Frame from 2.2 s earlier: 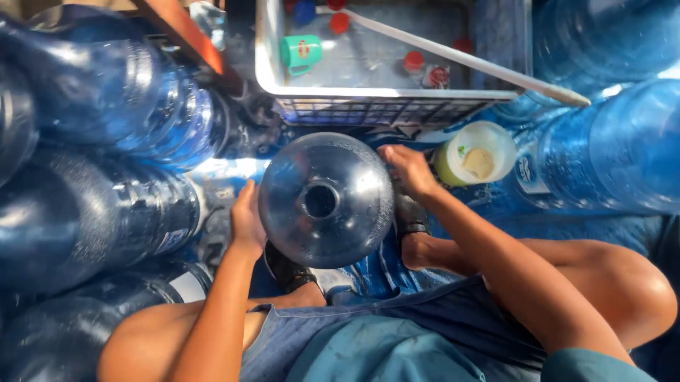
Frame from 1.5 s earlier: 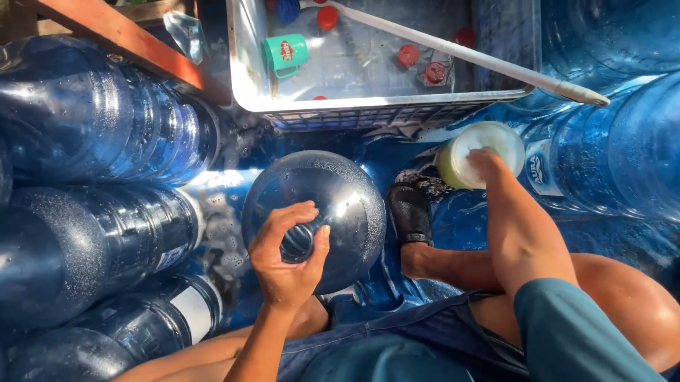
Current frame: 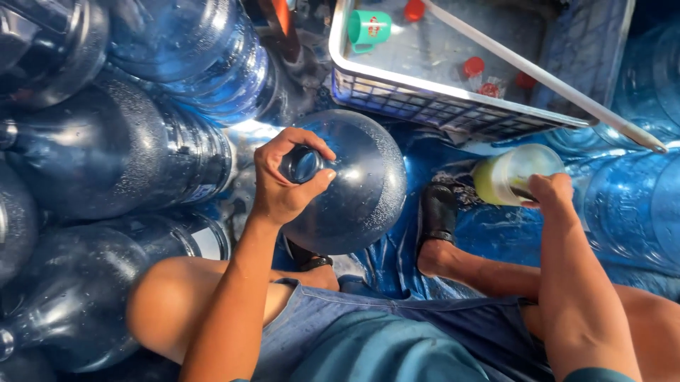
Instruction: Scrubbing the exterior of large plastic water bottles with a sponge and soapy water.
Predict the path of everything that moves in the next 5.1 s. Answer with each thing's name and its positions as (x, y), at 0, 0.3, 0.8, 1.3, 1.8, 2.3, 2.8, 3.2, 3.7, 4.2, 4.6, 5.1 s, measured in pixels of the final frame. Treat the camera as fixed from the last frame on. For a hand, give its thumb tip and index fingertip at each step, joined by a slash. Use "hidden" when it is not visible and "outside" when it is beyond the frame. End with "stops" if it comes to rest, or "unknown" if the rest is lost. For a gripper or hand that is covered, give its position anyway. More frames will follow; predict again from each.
large clear blue water bottle with red label: (340, 183) (330, 176) (326, 169) (330, 171) (333, 168) (322, 168) (314, 168) (313, 175) (312, 175) (320, 189) (324, 192) (326, 196)
small yellow and dark scrub sponge: (523, 191) (524, 187) (420, 180) (372, 180) (342, 185) (373, 202) (365, 164) (331, 186) (350, 212) (375, 168) (345, 175) (346, 157)
left hand: (332, 170)/(325, 155) (323, 161)/(308, 128) (316, 135)/(286, 122) (332, 141)/(310, 129) (325, 141)/(309, 130) (299, 131)/(285, 125) (280, 131)/(268, 124) (277, 137)/(264, 129) (268, 139)/(251, 130) (298, 147)/(281, 132) (307, 149)/(292, 135) (315, 155)/(302, 141)
right hand: (533, 180)/(540, 183) (540, 178)/(568, 181) (417, 210)/(431, 186) (358, 198)/(368, 189) (370, 208)/(350, 189) (371, 224)/(360, 207) (375, 197)/(371, 178) (367, 201)/(349, 183) (361, 224)/(340, 211) (392, 201)/(371, 177) (386, 198)/(346, 168) (355, 205)/(328, 162)

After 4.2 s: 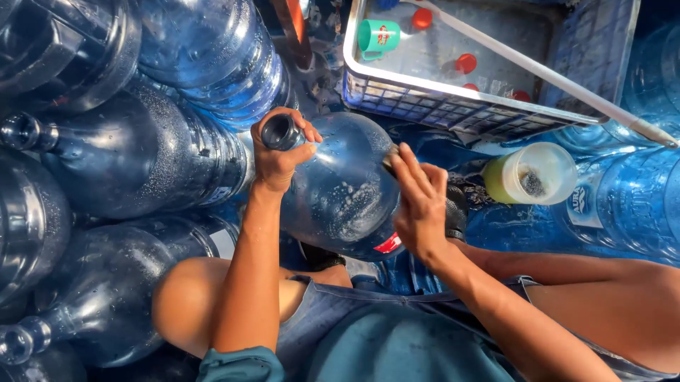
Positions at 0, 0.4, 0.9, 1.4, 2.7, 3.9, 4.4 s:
large clear blue water bottle with red label: (338, 185) (342, 187) (345, 190) (346, 194) (339, 186) (341, 190) (349, 198)
small yellow and dark scrub sponge: (391, 163) (363, 169) (364, 152) (328, 131) (383, 159) (370, 204) (385, 146)
left hand: (317, 144)/(301, 130) (326, 147)/(312, 132) (333, 151)/(322, 138) (333, 149)/(306, 101) (300, 132)/(283, 119) (304, 137)/(288, 121) (325, 156)/(310, 137)
right hand: (408, 196)/(388, 172) (402, 191)/(365, 162) (372, 199)/(347, 157) (367, 165)/(350, 128) (400, 193)/(393, 168) (390, 218)/(383, 193) (395, 184)/(363, 166)

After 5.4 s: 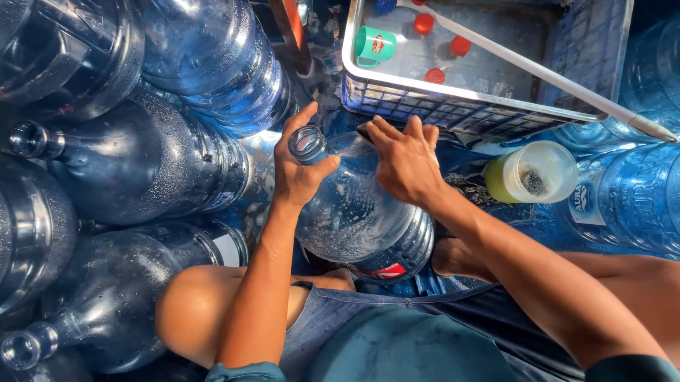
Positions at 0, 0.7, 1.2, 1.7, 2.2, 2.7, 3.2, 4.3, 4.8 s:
large clear blue water bottle with red label: (356, 202) (341, 194) (342, 198) (345, 195) (343, 191) (349, 199) (349, 197) (342, 199) (344, 203)
small yellow and dark scrub sponge: (367, 132) (362, 161) (371, 196) (369, 157) (360, 216) (369, 146) (331, 209) (341, 214) (373, 142)
left hand: (340, 158)/(319, 106) (301, 137)/(276, 120) (301, 145)/(280, 129) (304, 147)/(284, 127) (306, 144)/(287, 126) (316, 147)/(300, 128) (320, 148)/(305, 130) (313, 164)/(295, 136) (320, 168)/(305, 140)
right hand: (386, 169)/(365, 141) (395, 195)/(377, 168) (391, 213)/(366, 194) (394, 194)/(378, 166) (386, 226)/(363, 209) (389, 187)/(357, 164) (381, 202)/(335, 188) (390, 204)/(359, 182) (394, 179)/(358, 159)

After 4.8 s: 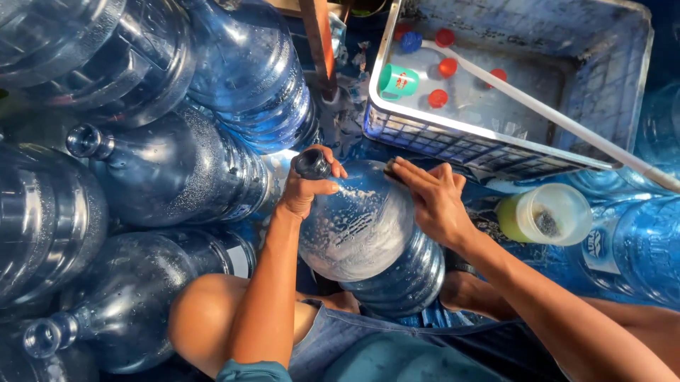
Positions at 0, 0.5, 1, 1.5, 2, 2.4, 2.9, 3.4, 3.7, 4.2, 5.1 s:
large clear blue water bottle with red label: (361, 227) (364, 225) (360, 224) (359, 223) (370, 225) (374, 229) (386, 226) (370, 224) (369, 221) (394, 206) (374, 199)
small yellow and dark scrub sponge: (395, 172) (372, 219) (410, 207) (378, 223) (375, 233) (404, 180) (381, 168) (410, 188) (407, 218) (538, 213) (366, 229)
left hand: (341, 191)/(330, 164) (346, 194)/(334, 166) (337, 189)/(325, 162) (329, 185)/(317, 156) (348, 206)/(342, 175) (364, 193)/(354, 154) (383, 175)/(365, 163) (354, 161)/(331, 156) (348, 165)/(328, 149) (364, 165)/(345, 142) (331, 147)/(314, 139)
right hand: (412, 208)/(380, 186) (409, 242)/(383, 206) (409, 241)/(392, 219) (406, 249)/(399, 225) (409, 246)/(369, 235) (408, 223)/(387, 189) (388, 198)/(388, 174) (425, 238)/(403, 205) (431, 243)/(415, 217) (543, 217)/(540, 215) (410, 248)/(396, 222)

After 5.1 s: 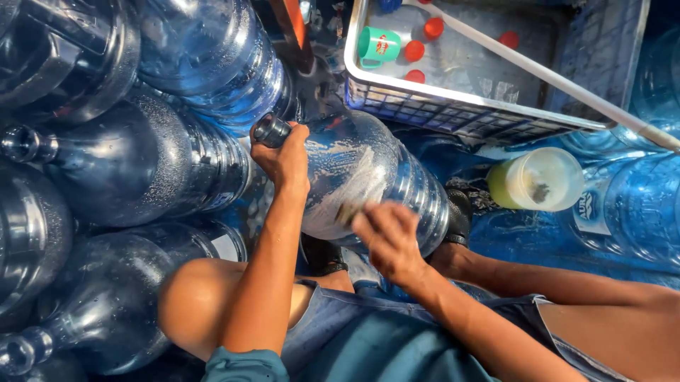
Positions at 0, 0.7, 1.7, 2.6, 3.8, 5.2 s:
large clear blue water bottle with red label: (356, 180) (352, 194) (369, 199) (359, 196) (350, 194) (369, 180)
small yellow and dark scrub sponge: (348, 214) (370, 177) (389, 145) (398, 159) (350, 231) (374, 144)
left hand: (305, 127)/(285, 121) (317, 135)/(297, 123) (354, 143)/(337, 127) (325, 123)/(301, 121) (312, 128)/(294, 119) (342, 119)/(316, 113)
right hand: (395, 230)/(378, 205) (408, 206)/(386, 179) (398, 196)/(379, 154) (414, 212)/(386, 175) (390, 231)/(368, 219) (396, 191)/(379, 154)

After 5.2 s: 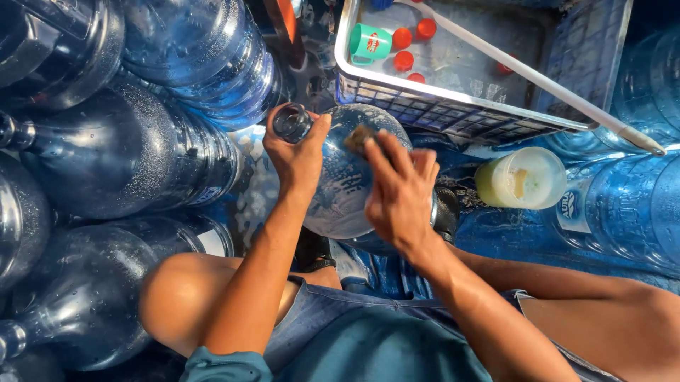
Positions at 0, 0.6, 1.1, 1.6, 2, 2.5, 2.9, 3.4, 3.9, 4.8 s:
large clear blue water bottle with red label: (356, 177) (344, 173) (345, 170) (359, 180) (361, 188) (362, 189) (344, 183) (340, 184) (337, 186) (331, 189)
small yellow and dark scrub sponge: (361, 140) (367, 192) (392, 162) (333, 202) (376, 154) (386, 126) (355, 192) (343, 219) (382, 179) (348, 219)
left hand: (330, 115)/(303, 108) (299, 123)/(278, 113) (299, 124)/(280, 112) (332, 132)/(316, 120) (351, 129)/(327, 126) (350, 133)/(322, 118) (319, 123)/(291, 111) (310, 125)/(290, 113) (303, 123)/(282, 111) (304, 131)/(287, 115)
right hand: (383, 187)/(365, 150) (388, 208)/(365, 193) (398, 197)/(394, 174) (380, 203)/(337, 188) (382, 191)/(360, 164) (402, 168)/(391, 129) (397, 205)/(375, 181) (366, 237)/(342, 218) (377, 215)/(366, 198) (378, 223)/(357, 203)

